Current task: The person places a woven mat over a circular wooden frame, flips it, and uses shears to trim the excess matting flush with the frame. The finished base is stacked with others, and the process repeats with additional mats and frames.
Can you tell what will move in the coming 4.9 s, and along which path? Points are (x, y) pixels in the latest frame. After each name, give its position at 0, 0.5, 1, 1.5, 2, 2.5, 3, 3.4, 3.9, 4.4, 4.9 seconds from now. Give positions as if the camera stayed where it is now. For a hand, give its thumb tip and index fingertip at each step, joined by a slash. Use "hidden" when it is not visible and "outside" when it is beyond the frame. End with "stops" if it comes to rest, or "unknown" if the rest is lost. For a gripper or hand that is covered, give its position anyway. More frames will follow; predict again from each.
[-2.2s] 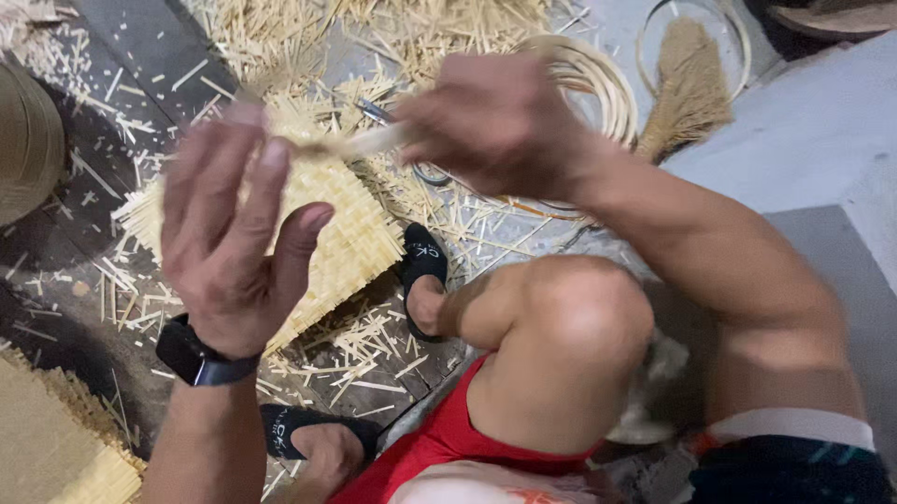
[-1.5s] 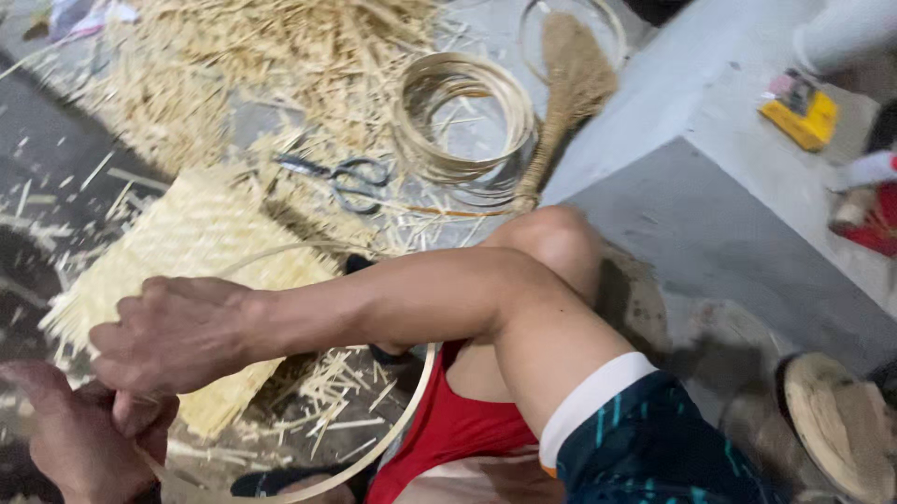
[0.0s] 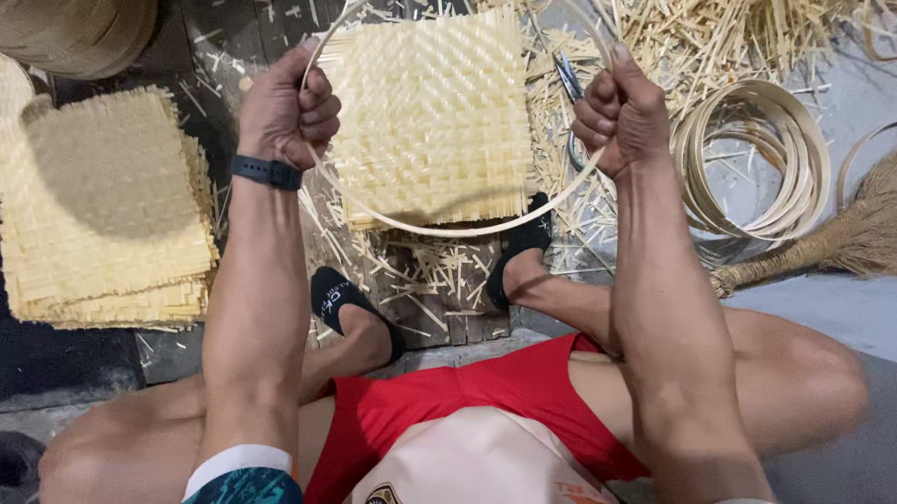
bamboo hoop: (460, 98) (428, 122) (426, 133) (427, 134) (428, 136) (440, 139) (432, 124) (431, 126) (434, 138) (428, 134) (431, 130)
left hand: (308, 40)/(311, 82) (332, 115)/(321, 100) (343, 139)/(336, 122) (348, 140)/(340, 135) (347, 146)/(341, 142) unknown
right hand: (623, 43)/(609, 94) (524, 101)/(527, 88) (504, 112)/(507, 102) (501, 110)/(507, 102) (502, 114)/(506, 110) (408, 227)/(402, 164) (428, 75)/(433, 50) (456, 22)/(468, 35) (483, 47)/(488, 90) (484, 49)/(488, 88) (611, 11)/(622, 26)

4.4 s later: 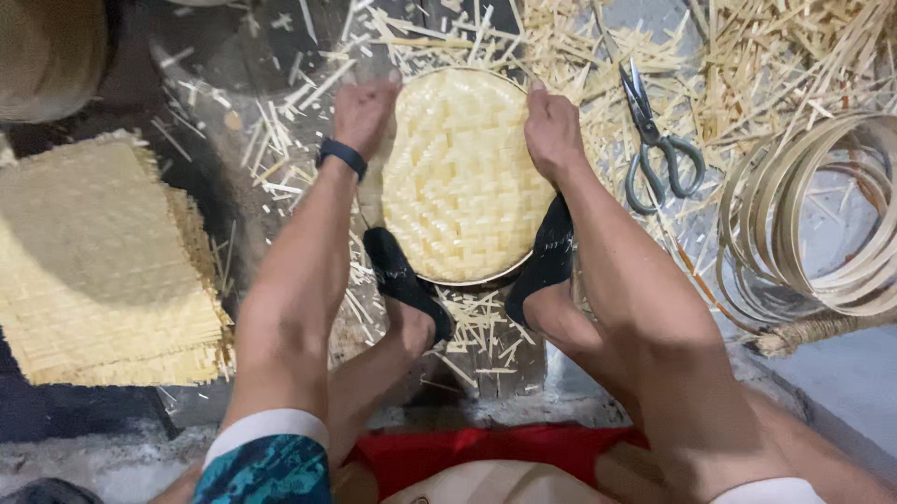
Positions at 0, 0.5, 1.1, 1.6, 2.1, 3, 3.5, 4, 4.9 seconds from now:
woven bamboo mat: (457, 175) (461, 171) (455, 165) (457, 155) (477, 194) (474, 210) (463, 208) (460, 208) (471, 209)
bamboo hoop: (457, 175) (461, 171) (455, 165) (460, 155) (477, 200) (472, 216) (459, 206) (457, 204) (473, 202)
round wooden mold: hidden hidden hidden hidden (477, 197) (473, 213) (459, 205) (457, 201) (473, 202)
metal shears: (652, 140) (652, 140) (652, 140) (652, 140) (652, 140) (654, 144) (638, 208) (584, 175) (590, 170)
left hand: (397, 59)/(386, 93) (357, 104)/(365, 129) (325, 155)/(332, 165) (283, 176)/(333, 138) (406, 194)/(368, 178) (494, 211)/(427, 182) (519, 201)/(445, 176) (528, 178)/(449, 168) (543, 240)/(496, 181)
right hand: (533, 72)/(534, 116) (731, 61)/(739, 74) (609, 184)/(611, 191) (646, 138)/(591, 141) (546, 185)/(569, 154) (641, 169)/(667, 150) (617, 229)/(640, 217) (599, 198)/(615, 189) (595, 188)/(628, 170)

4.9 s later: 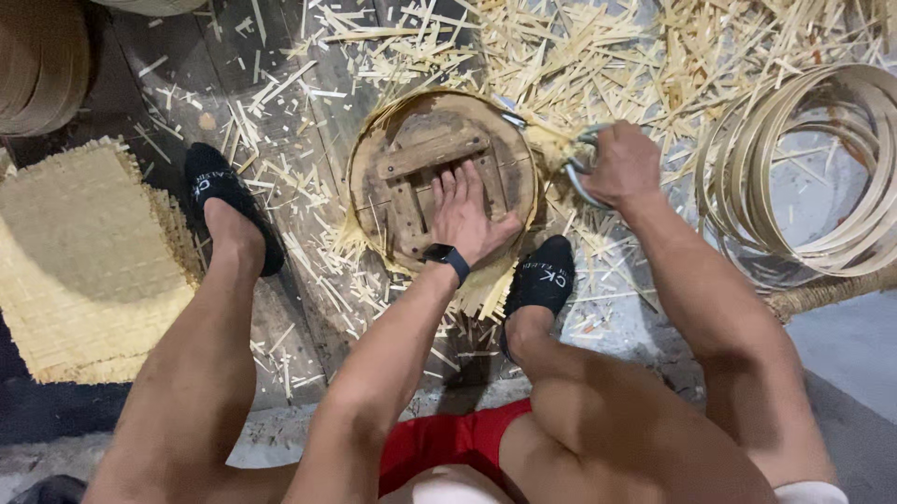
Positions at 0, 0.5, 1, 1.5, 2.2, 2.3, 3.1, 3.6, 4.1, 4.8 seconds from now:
woven bamboo mat: (440, 189) (436, 197) (434, 193) (433, 199) (430, 202) (432, 201) (421, 197) (422, 199) (423, 195) (428, 189)
bamboo hoop: (442, 182) (439, 191) (438, 192) (437, 195) (438, 197) (438, 197) (429, 196) (428, 201) (428, 198) (435, 186)
round wooden mold: (442, 182) (440, 191) (440, 192) (438, 195) (438, 197) (438, 197) (429, 196) (428, 201) (428, 198) (435, 189)
metal shears: (558, 143) (555, 136) (532, 140) (537, 135) (528, 142) (531, 144) (532, 142) (519, 137) (573, 90) (556, 191)
left hand: (514, 215)/(463, 160) (495, 252)/(466, 178) (477, 200)/(416, 171) (478, 157)/(385, 162) (493, 196)/(421, 152) (493, 195)/(422, 152) (484, 230)/(437, 157) (473, 251)/(454, 167) (476, 238)/(452, 169) (494, 194)/(431, 142)
right hand: (565, 160)/(597, 140) (569, 168)/(602, 143) (541, 168)/(584, 145) (541, 162)/(585, 136) (556, 164)/(579, 148) (550, 170)/(577, 146) (552, 164)/(579, 144) (542, 156)/(567, 121) (561, 121)/(599, 122) (558, 207)/(577, 217)

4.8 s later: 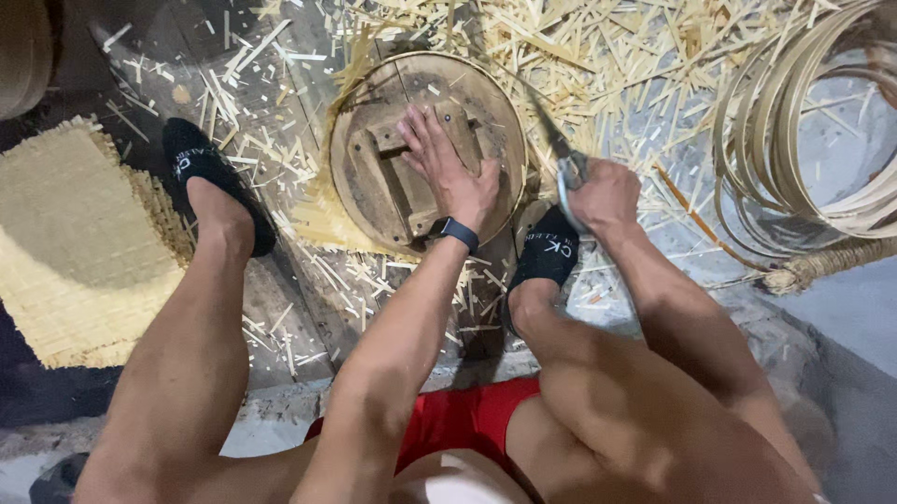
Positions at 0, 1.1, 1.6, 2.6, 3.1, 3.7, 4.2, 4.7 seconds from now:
woven bamboo mat: (421, 154) (432, 154) (441, 160) (439, 169) (438, 173) stops
bamboo hoop: (428, 151) (437, 164) (442, 166) (439, 169) (438, 173) stops
round wooden mold: (428, 154) (437, 164) (442, 166) (440, 170) (439, 173) (440, 176) stops
metal shears: (561, 151) (523, 92) (542, 88) (524, 89) (511, 82) (631, 21) (635, 121) (632, 53)
left hand: (492, 157)/(420, 101) (499, 192)/(444, 145) (490, 224)/(462, 158) (443, 251)/(472, 177) (436, 237)/(475, 194) (434, 244)/(471, 198) (435, 255)/(471, 198) (446, 75)/(437, 81)
right hand: (562, 169)/(584, 179) (555, 123)/(581, 93) (566, 113)/(593, 86) (571, 93)/(586, 69) (549, 85)/(564, 64) (626, 6)/(648, 22) (632, 123)/(641, 123) (605, 112)/(625, 89)

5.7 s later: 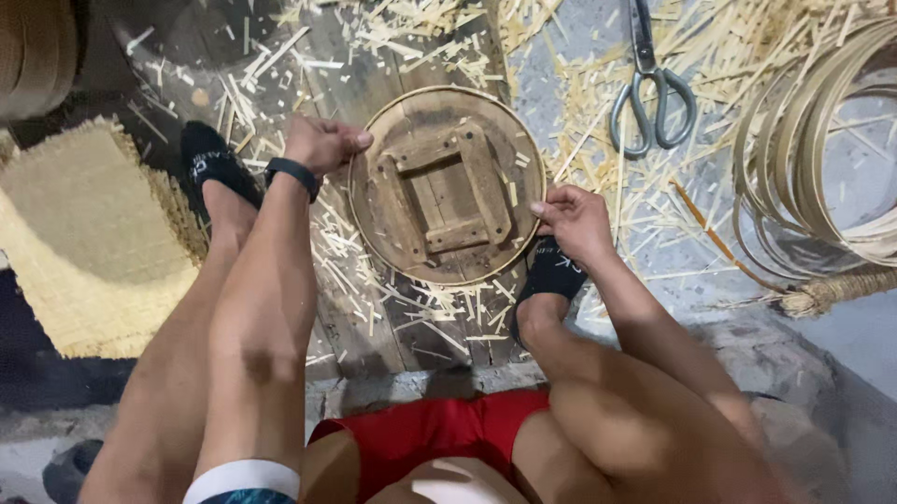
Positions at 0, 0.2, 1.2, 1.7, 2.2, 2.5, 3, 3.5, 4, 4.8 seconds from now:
woven bamboo mat: (447, 185) (449, 184) (453, 130) (393, 113) (451, 92) (297, 79) (410, 117) (442, 47) outside outside
bamboo hoop: (447, 185) (449, 184) (453, 130) (401, 112) (451, 92) (296, 74) (410, 117) (442, 47) outside outside
round wooden mold: (447, 186) (448, 186) (450, 133) (416, 106) (547, 183) (509, 174) (398, 126) stops
left hand: (371, 134)/(363, 138) (374, 128)/(365, 132) (438, 233)/(425, 234) (382, 207)/(355, 203) (374, 179)/(360, 139) (123, 103)/(149, 73) (291, 76)/(278, 74) (438, 204)/(458, 164) outside outside
right hand: (535, 205)/(541, 201) (537, 204)/(542, 202) (537, 182)/(548, 184) (461, 140)/(468, 106) (674, 138)/(599, 113) (587, 153)/(526, 143) (550, 209)/(541, 205) (526, 216)/(531, 206) stops

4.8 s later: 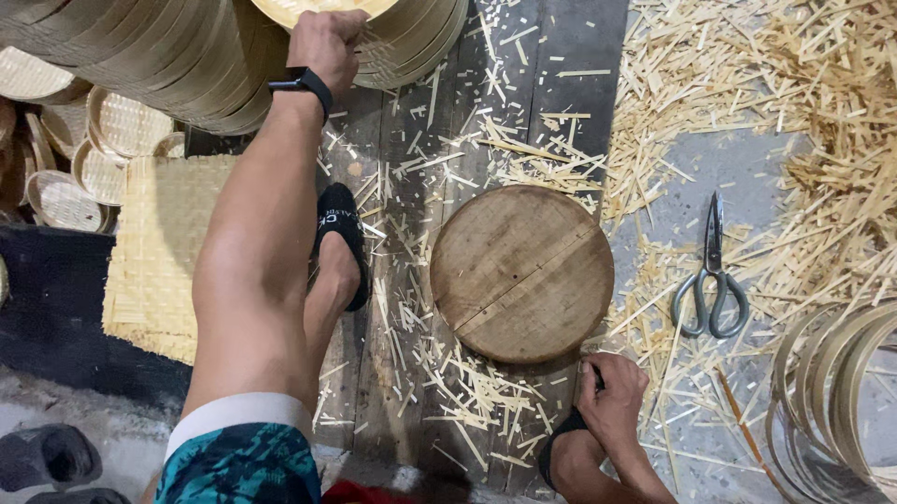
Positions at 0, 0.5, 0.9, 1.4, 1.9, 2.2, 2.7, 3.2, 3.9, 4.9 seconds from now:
woven bamboo mat: (165, 252) (165, 252) (201, 237) (212, 246) (444, 232) (533, 256) (534, 255) (581, 252) (493, 255) (415, 247)
left hand: (343, 37)/(363, 27) (309, 202)/(239, 157) (273, 256)/(258, 248) (174, 280)/(169, 285) (306, 223)/(302, 245) (442, 264)/(433, 262) (440, 273)/(429, 266) (479, 324)/(473, 312) (502, 359)/(499, 298) (442, 366)/(426, 292)
right hand: (587, 369)/(588, 360) (590, 358)/(593, 356) (592, 346)/(596, 347) (594, 332)/(598, 335) (654, 325)/(654, 293) (610, 298)/(620, 294) (524, 331)/(531, 289) (540, 334)/(542, 294) (541, 339)/(553, 301) outside

